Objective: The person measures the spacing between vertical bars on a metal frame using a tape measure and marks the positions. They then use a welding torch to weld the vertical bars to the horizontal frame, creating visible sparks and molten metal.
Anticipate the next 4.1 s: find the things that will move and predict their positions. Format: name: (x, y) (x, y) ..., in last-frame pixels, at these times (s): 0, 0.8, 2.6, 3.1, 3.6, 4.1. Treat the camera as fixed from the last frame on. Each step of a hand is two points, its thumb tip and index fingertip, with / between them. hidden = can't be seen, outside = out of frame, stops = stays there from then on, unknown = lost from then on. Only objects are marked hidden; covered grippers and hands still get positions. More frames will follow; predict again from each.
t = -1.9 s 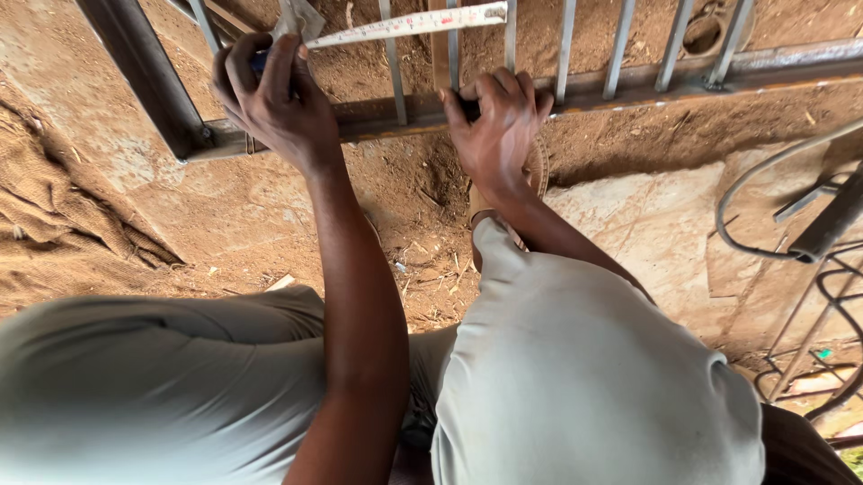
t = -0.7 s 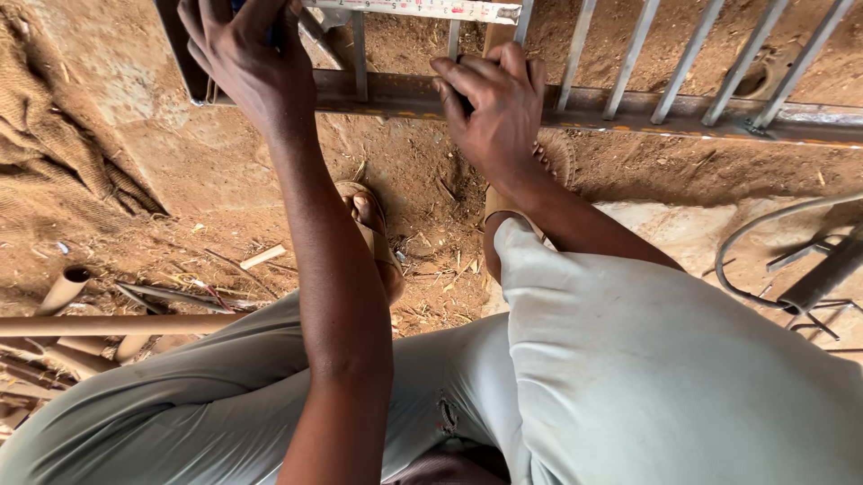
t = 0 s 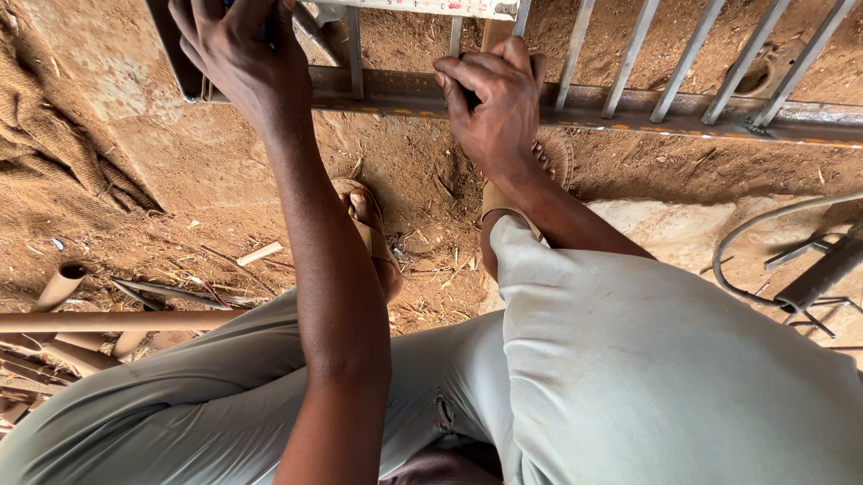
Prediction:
blue and silver tape measure: (264, 24) (281, 34) hidden outside outside outside
thin square steel bar: (456, 36) outside outside outside outside outside
left hand: (283, 1)/outside (254, 11)/outside outside outside outside outside
right hand: (438, 73)/(443, 65) (412, 100)/(406, 79) (500, 92)/(509, 51) (457, 84)/(466, 69) (399, 27)/(418, 15) (406, 10)/(420, 10)

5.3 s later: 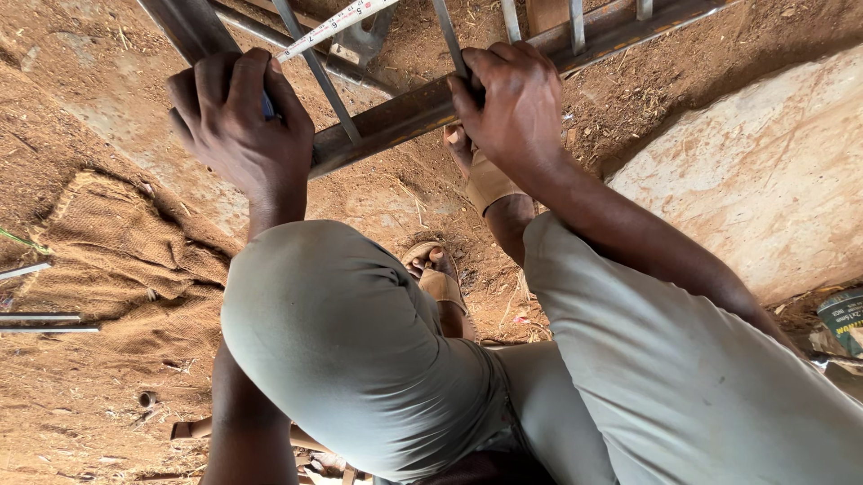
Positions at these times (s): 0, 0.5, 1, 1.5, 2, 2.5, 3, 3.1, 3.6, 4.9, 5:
blue and silver tape measure: (267, 100) (267, 102) (208, 135) (185, 170) (194, 153) (178, 136) (188, 131) stops
thin square steel bar: (318, 71) (318, 71) (318, 71) (303, 120) (287, 99) (242, 4) (312, 46) (317, 46) (326, 44) (337, 46) (338, 47)
thin square steel bar: (450, 38) (445, 52) (424, 73) (219, 39) stops
left hand: (263, 64)/(267, 58) (265, 66)/(265, 62) (216, 91)/(223, 89) (187, 144)/(190, 132) (191, 122)/(196, 117) (185, 111)/(172, 110) (188, 106)/(183, 106) stops
right hand: (457, 78)/(470, 71) (453, 84)/(462, 65) (455, 85)/(463, 57) (346, 133)/(362, 104) (326, 143)/(346, 108) (334, 130)/(349, 109) (366, 101)/(380, 96) (367, 95)/(380, 92) (370, 95)/(388, 97) (370, 96)/(384, 88) (370, 97)/(383, 89)

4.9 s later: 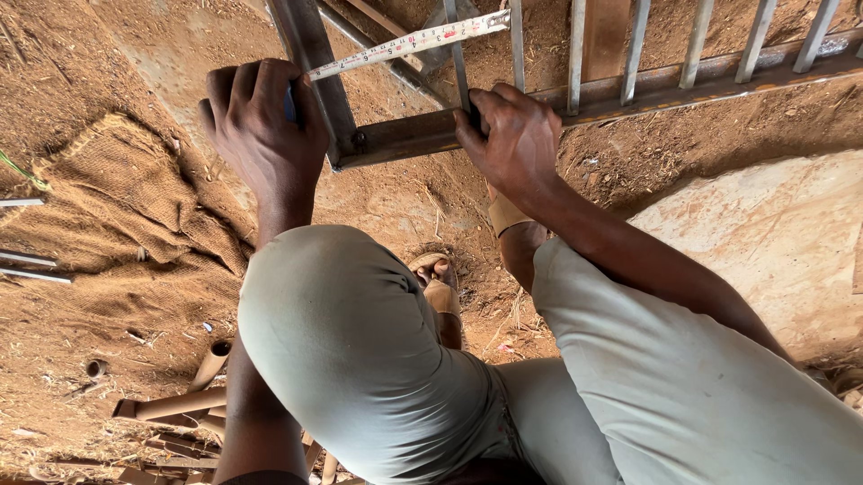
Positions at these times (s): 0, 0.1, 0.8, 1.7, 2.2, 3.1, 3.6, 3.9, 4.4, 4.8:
blue and silver tape measure: (290, 101) (290, 101) (290, 103) (296, 106) (208, 126) (176, 211) (187, 210) (167, 210) (21, 153) (625, 108)
thin square steel bar: (457, 57) (457, 57) (454, 55) (459, 76) (452, 59) (433, 34) (427, 55) (438, 57) outside outside
left hand: (296, 79)/(294, 78) (295, 79)/(294, 79) (293, 80)/(292, 83) (296, 80)/(295, 80) (223, 93)/(225, 97) (170, 189)/(175, 199) (181, 188)/(191, 205) (161, 181)/(177, 192) outside (612, 135)/(647, 77)
right hand: (461, 108)/(474, 104) (461, 109)/(473, 104) (457, 111)/(474, 102) (476, 144)/(485, 137) (467, 125)/(480, 122) (459, 132)/(474, 129) (452, 136)/(471, 134) (461, 135)/(475, 134) (480, 147)/(486, 135) (664, 144)/(674, 115)

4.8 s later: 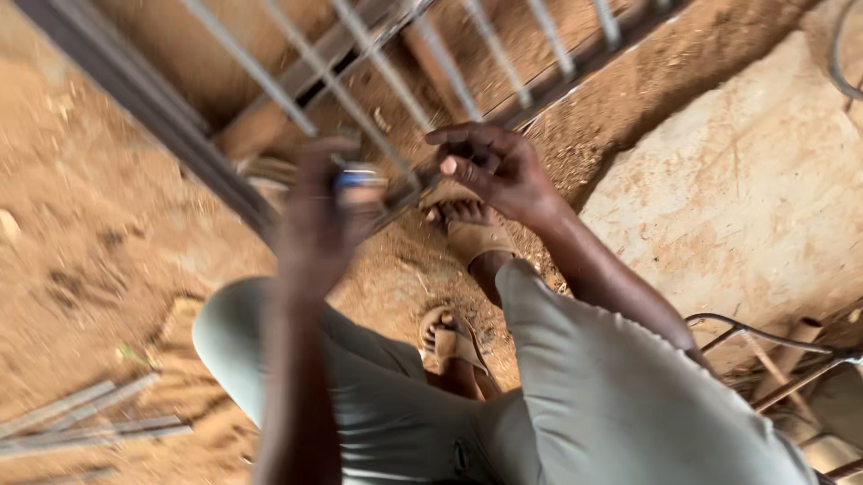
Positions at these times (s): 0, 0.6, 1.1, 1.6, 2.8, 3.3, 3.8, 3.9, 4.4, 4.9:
blue and silver tape measure: (351, 179) (446, 175) (440, 145) (436, 168) (439, 160) (442, 160) (433, 162) (417, 166) (390, 181) (390, 182)
left hand: (358, 197)/(346, 156) (428, 163)/(426, 165) (447, 122)/(446, 122) (443, 136)/(443, 127) (445, 130)/(446, 124) (448, 130)/(448, 123) (438, 131)/(439, 126) (423, 137)/(423, 134) (398, 150)/(397, 145) (392, 158)/(395, 147)
right hand: (444, 166)/(436, 145) (736, 4)/outside (663, 10)/outside (661, 17)/(683, 9) outside unknown

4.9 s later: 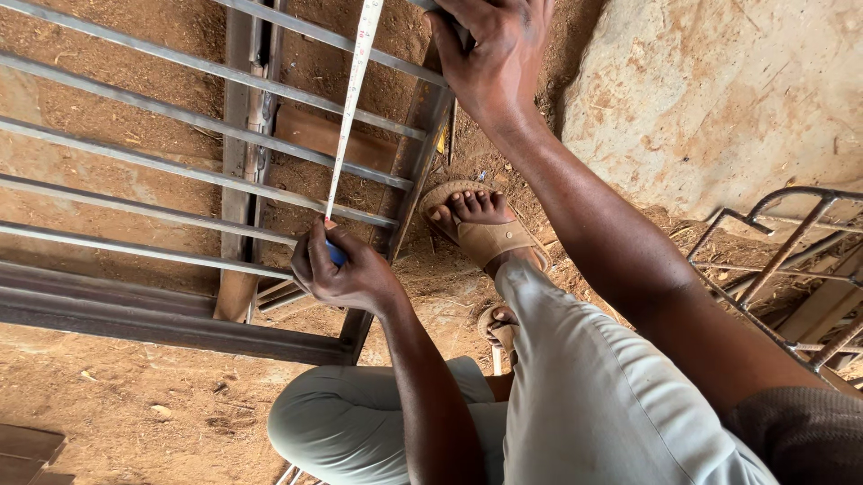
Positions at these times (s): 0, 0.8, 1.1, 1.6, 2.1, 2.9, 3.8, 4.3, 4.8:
blue and silver tape measure: (333, 253) (333, 253) (332, 253) (325, 270) (327, 262) (328, 256) (300, 275) (304, 269) (305, 270)
left hand: (325, 230)/(322, 221) (326, 228)/(321, 220) (326, 228)/(321, 223) (318, 249)/(315, 244) (318, 239)/(316, 234) (321, 237)/(317, 231) (289, 252)/(287, 249) (293, 244)/(289, 241) (294, 247)/(291, 243)
right hand: (433, 17)/outside (428, 29)/(432, 4) (431, 28)/outside (439, 64)/(446, 45) (436, 62)/(436, 46) (432, 64)/(435, 47) (407, 90)/(409, 78) (403, 96)/(406, 82) (397, 100)/(399, 85)

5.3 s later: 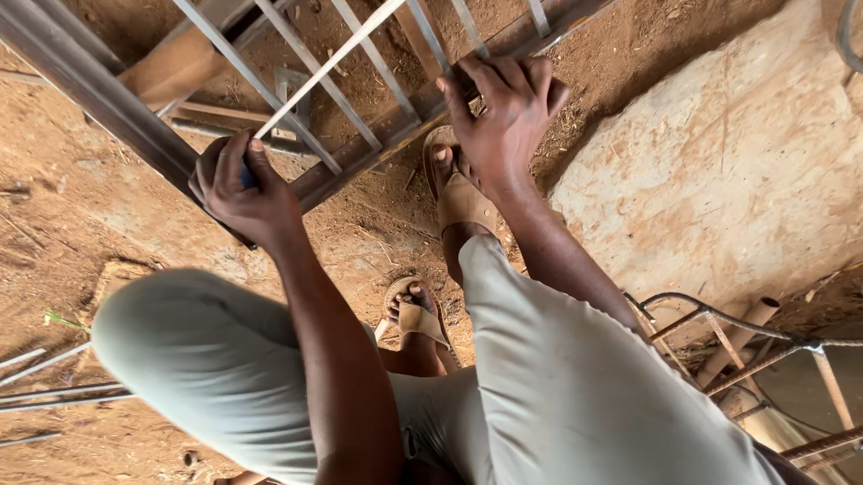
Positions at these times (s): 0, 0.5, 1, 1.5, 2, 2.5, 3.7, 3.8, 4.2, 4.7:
blue and silver tape measure: (245, 172) (287, 154) (294, 137) (283, 133) (282, 132) (263, 159) (250, 173) (248, 171) (249, 169) (241, 169)
thin square steel bar: (376, 59) (376, 59) (376, 59) (376, 59) (376, 59) (365, 78) (338, 109) (332, 111) stops
left hand: (249, 136)/(248, 134) (283, 123)/(281, 121) (292, 102)/(290, 104) (298, 107)/(292, 105) (297, 106)/(289, 105) (260, 127)/(259, 123) (243, 148)/(243, 145) stops
right hand: (448, 78)/(471, 65) (445, 83)/(458, 75) (436, 83)/(449, 78) (417, 101)/(427, 90) (418, 101)/(428, 90) (392, 116)/(407, 101) (376, 129)/(378, 115) (372, 134)/(373, 119) (369, 134)/(372, 119) (365, 135)/(367, 120)

